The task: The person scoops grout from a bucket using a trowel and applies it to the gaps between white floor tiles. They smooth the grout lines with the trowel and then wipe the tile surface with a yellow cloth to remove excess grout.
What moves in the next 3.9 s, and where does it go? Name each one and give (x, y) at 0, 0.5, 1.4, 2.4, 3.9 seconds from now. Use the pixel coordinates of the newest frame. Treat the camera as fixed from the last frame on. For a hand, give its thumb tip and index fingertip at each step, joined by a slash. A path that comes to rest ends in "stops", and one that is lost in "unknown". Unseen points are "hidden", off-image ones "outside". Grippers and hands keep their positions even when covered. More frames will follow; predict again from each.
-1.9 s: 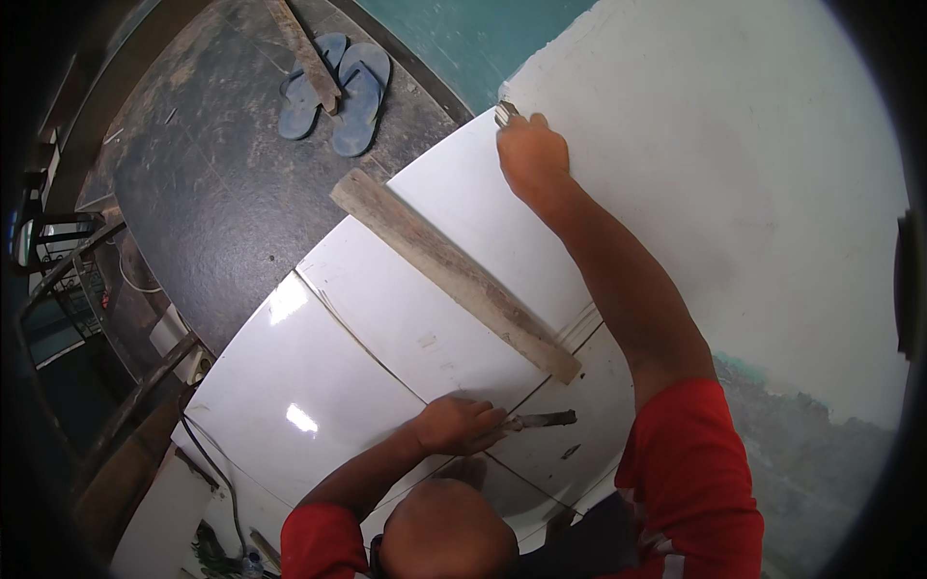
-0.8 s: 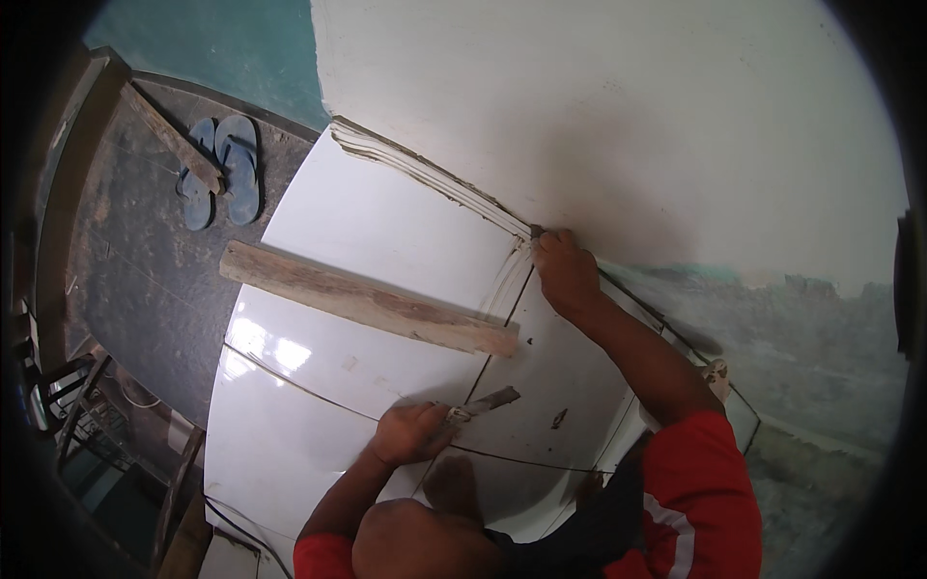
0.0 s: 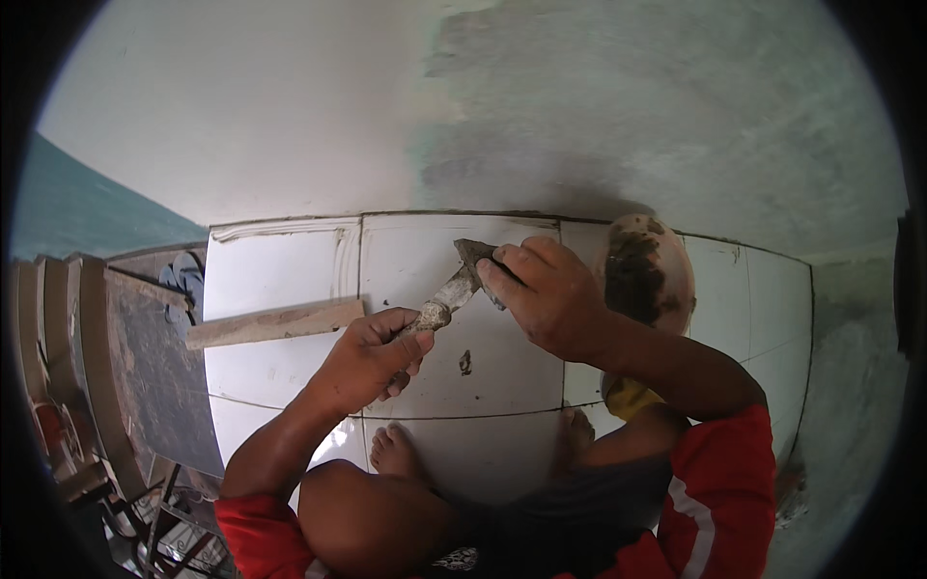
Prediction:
narrow putty knife with white-wrapped handle: (442, 304) (607, 292) (615, 282) (621, 262) (668, 278)
wide triangular scraper with dark handle: (482, 266) (676, 284) (687, 308) (688, 296) (694, 279)
left hand: (430, 335)/(433, 337) (605, 317)/(582, 315) (616, 289)/(602, 302) (624, 272)/(614, 279) (656, 301)/(663, 266)
right hand: (513, 291)/(492, 264) (672, 316)/(679, 288) (688, 322)/(688, 306) (688, 308)/(687, 292) (691, 294)/(696, 275)

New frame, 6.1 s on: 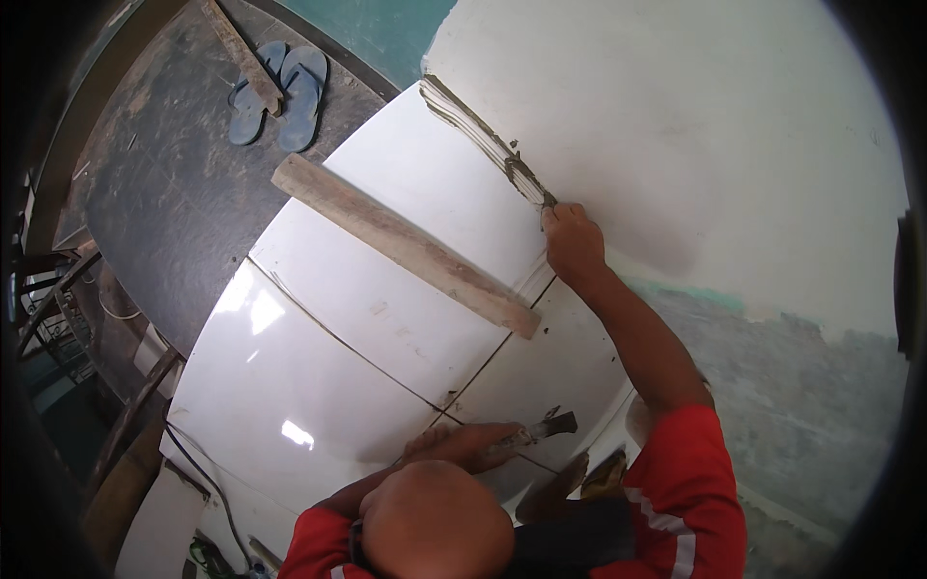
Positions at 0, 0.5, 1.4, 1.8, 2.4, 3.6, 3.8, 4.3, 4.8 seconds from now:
narrow putty knife with white-wrapped handle: (530, 434) (528, 430) (532, 426) (521, 424) (521, 351) (514, 337) (491, 353) (516, 425) (517, 421)
wide triangular scraper with dark handle: (547, 208) (545, 198) (432, 84) (544, 205) (567, 319) (567, 377) (587, 333) (509, 150) (501, 155)
left hand: (511, 456)/(520, 429) (514, 450)/(522, 421) (512, 450)/(519, 421) (508, 447)/(513, 421) (508, 384)/(510, 366) (508, 373)/(503, 336) (487, 384)/(484, 353) (502, 448)/(504, 420) (503, 446)/(507, 417)
right hand: (549, 223)/(543, 207) (550, 215)/(543, 202) (436, 113)/(432, 106) (547, 228)/(544, 221) (568, 347)/(572, 324) (581, 387)/(571, 374) (599, 345)/(587, 330) (518, 180)/(512, 174) (506, 175)/(499, 161)

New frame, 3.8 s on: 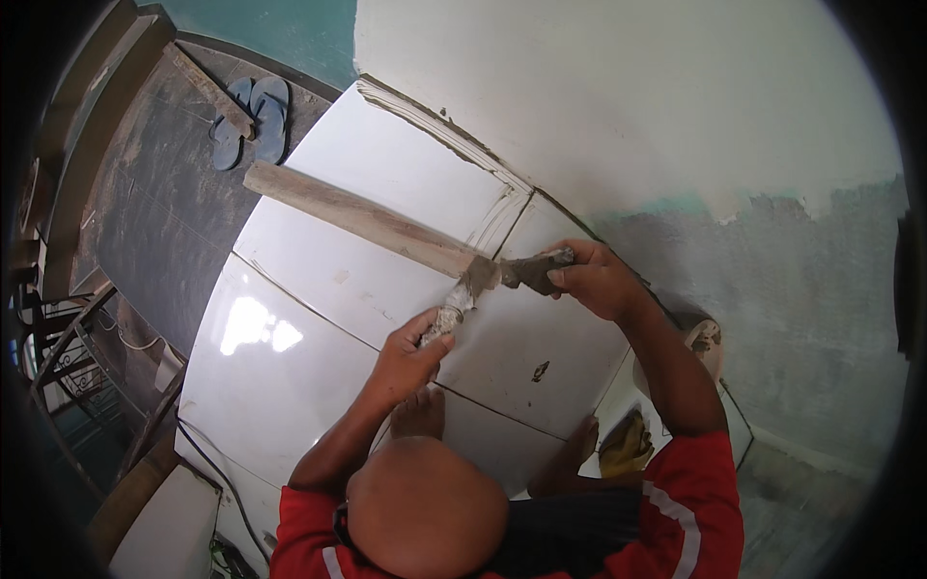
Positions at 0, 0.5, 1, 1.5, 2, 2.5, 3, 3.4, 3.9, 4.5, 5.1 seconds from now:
narrow putty knife with white-wrapped handle: (453, 310) (503, 389) (501, 383) (496, 376) (487, 384) (492, 386) (474, 320) (457, 312) (445, 309) (425, 303) (454, 358)
wide triangular scraper with dark handle: (537, 268) (445, 126) (439, 131) (426, 124) (366, 80) (530, 191) (536, 243) (484, 259) (502, 318) (504, 267) (482, 163)
left hand: (452, 339)/(450, 314) (489, 413)/(491, 386) (486, 409)/(492, 382) (484, 403)/(487, 377) (483, 402)/(485, 382) (475, 410)/(475, 386) (471, 350)/(472, 327) (454, 338)/(458, 324) (439, 331)/(449, 320) (426, 334)/(423, 308) (449, 384)/(444, 362)
right hand: (552, 277)/(537, 266) (459, 150)/(453, 146) (447, 147)/(438, 137) (436, 136)/(435, 136) (366, 109)/(366, 106) (539, 213)/(532, 201) (538, 261)/(537, 237) (511, 284)/(491, 259) (526, 335)/(507, 321) (521, 283)/(507, 262) (492, 179)/(482, 163)

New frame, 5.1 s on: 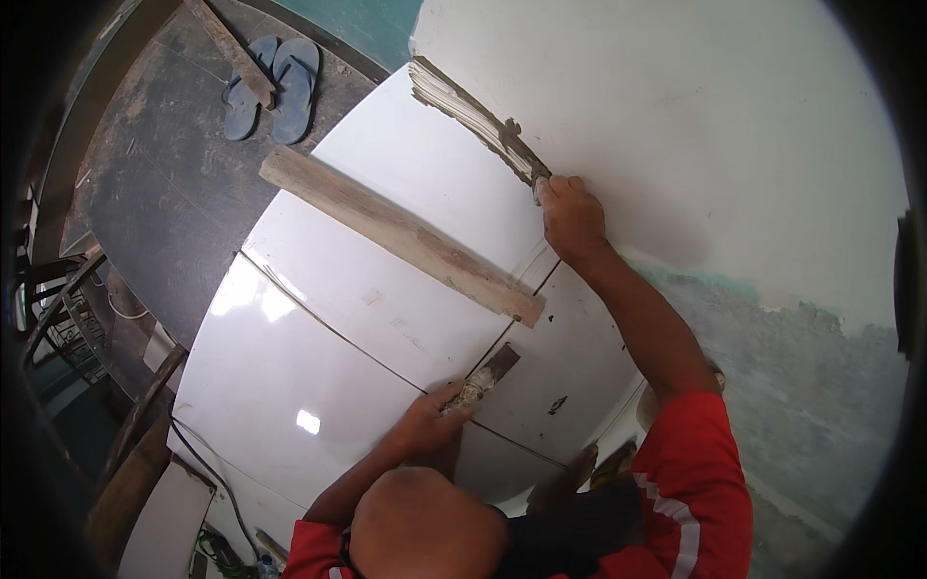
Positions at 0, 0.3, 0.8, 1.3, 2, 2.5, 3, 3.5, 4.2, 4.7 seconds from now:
narrow putty knife with white-wrapped handle: (477, 384) (481, 385) (480, 385) (476, 382) (471, 356) (483, 354) (472, 347) (457, 356) (446, 360) (444, 362)
wide triangular scraper with dark handle: (540, 182) (515, 134) (526, 162) (512, 146) (540, 298) (548, 365) (550, 373) (550, 177) (418, 63) hidden
left hand: (470, 412)/(465, 384) (473, 414)/(467, 387) (470, 413)/(463, 384) (467, 411)/(462, 386) (467, 386)/(467, 360) (481, 384)/(483, 361) (473, 381)/(467, 346) (451, 386)/(450, 355) (441, 391)/(439, 360) (437, 393)/(437, 361)
right hand: (547, 202)/(540, 183) (530, 167)/(520, 146) (528, 183)/(523, 166) (511, 175)/(508, 168) (545, 320)/(545, 292) (563, 384)/(559, 369) (567, 384)/(558, 366) (555, 203)/(554, 199) (418, 98)/(419, 88) (525, 189)/(524, 185)

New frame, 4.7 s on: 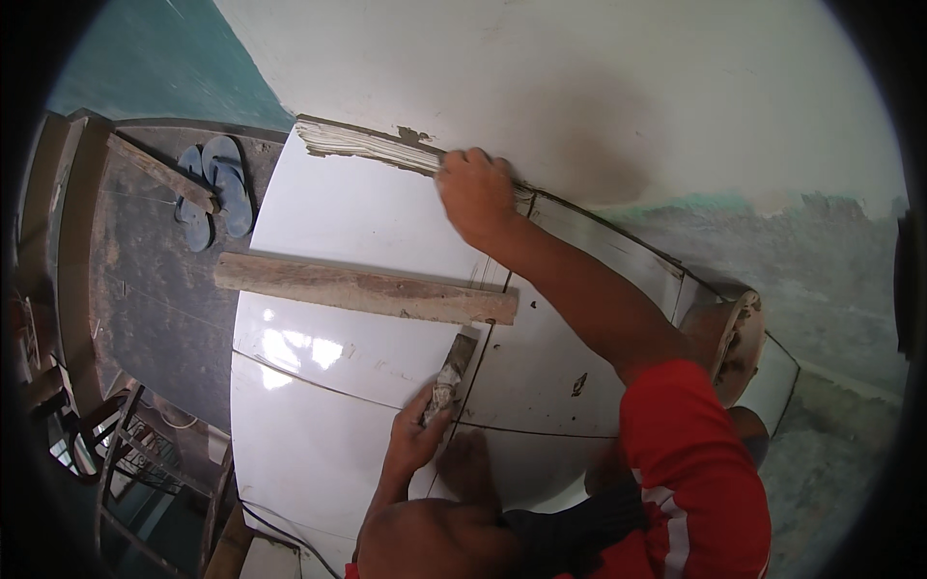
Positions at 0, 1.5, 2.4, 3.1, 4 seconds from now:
narrow putty knife with white-wrapped handle: (446, 382) (392, 360) (386, 381) (368, 372) (512, 367)
wide triangular scraper with dark handle: hidden (532, 271) (294, 144) (508, 209) (548, 338)
left hand: (448, 414)/(441, 383) (409, 390)/(384, 361) (397, 407)/(376, 379) (381, 396)/(361, 371) (517, 390)/(513, 365)
right hand: (453, 189)/(451, 185) (539, 292)/(540, 278) (311, 132)/(303, 138) (529, 214)/(518, 217) (564, 361)/(554, 341)

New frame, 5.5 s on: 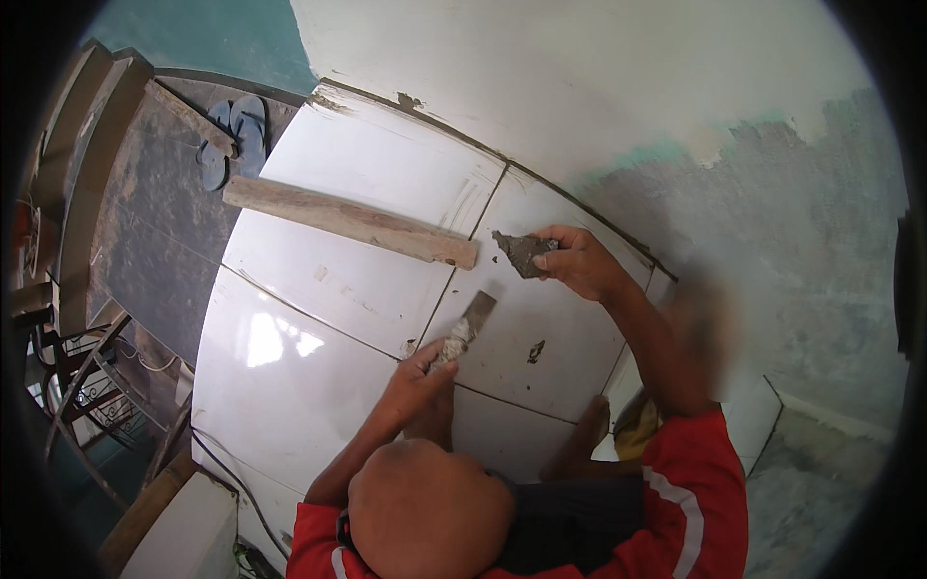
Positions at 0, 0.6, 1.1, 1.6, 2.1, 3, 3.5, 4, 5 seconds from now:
narrow putty knife with white-wrapped handle: (456, 340) (487, 382) (482, 379) (448, 359) (425, 293) (423, 294) (437, 295) (459, 346) (484, 385)
wide triangular scraper with dark handle: (524, 252) (519, 178) (502, 165) (474, 157) (466, 297) (483, 273) (493, 274) (507, 228) (452, 144)
left hand: (454, 365)/(453, 340) (475, 406)/(474, 383) (472, 403)/(472, 383) (449, 383)/(445, 354) (431, 323)/(421, 281) (408, 316)/(429, 293) (432, 331)/(434, 293) (452, 371)/(459, 350) (473, 407)/(482, 388)
right hand: (538, 258)/(523, 244) (518, 192)/(514, 186) (506, 184)/(504, 178) (483, 177)/(481, 175) (485, 292)/(471, 287) (506, 304)/(487, 279) (512, 290)/(492, 268) (518, 236)/(503, 223) (467, 164)/(461, 159)

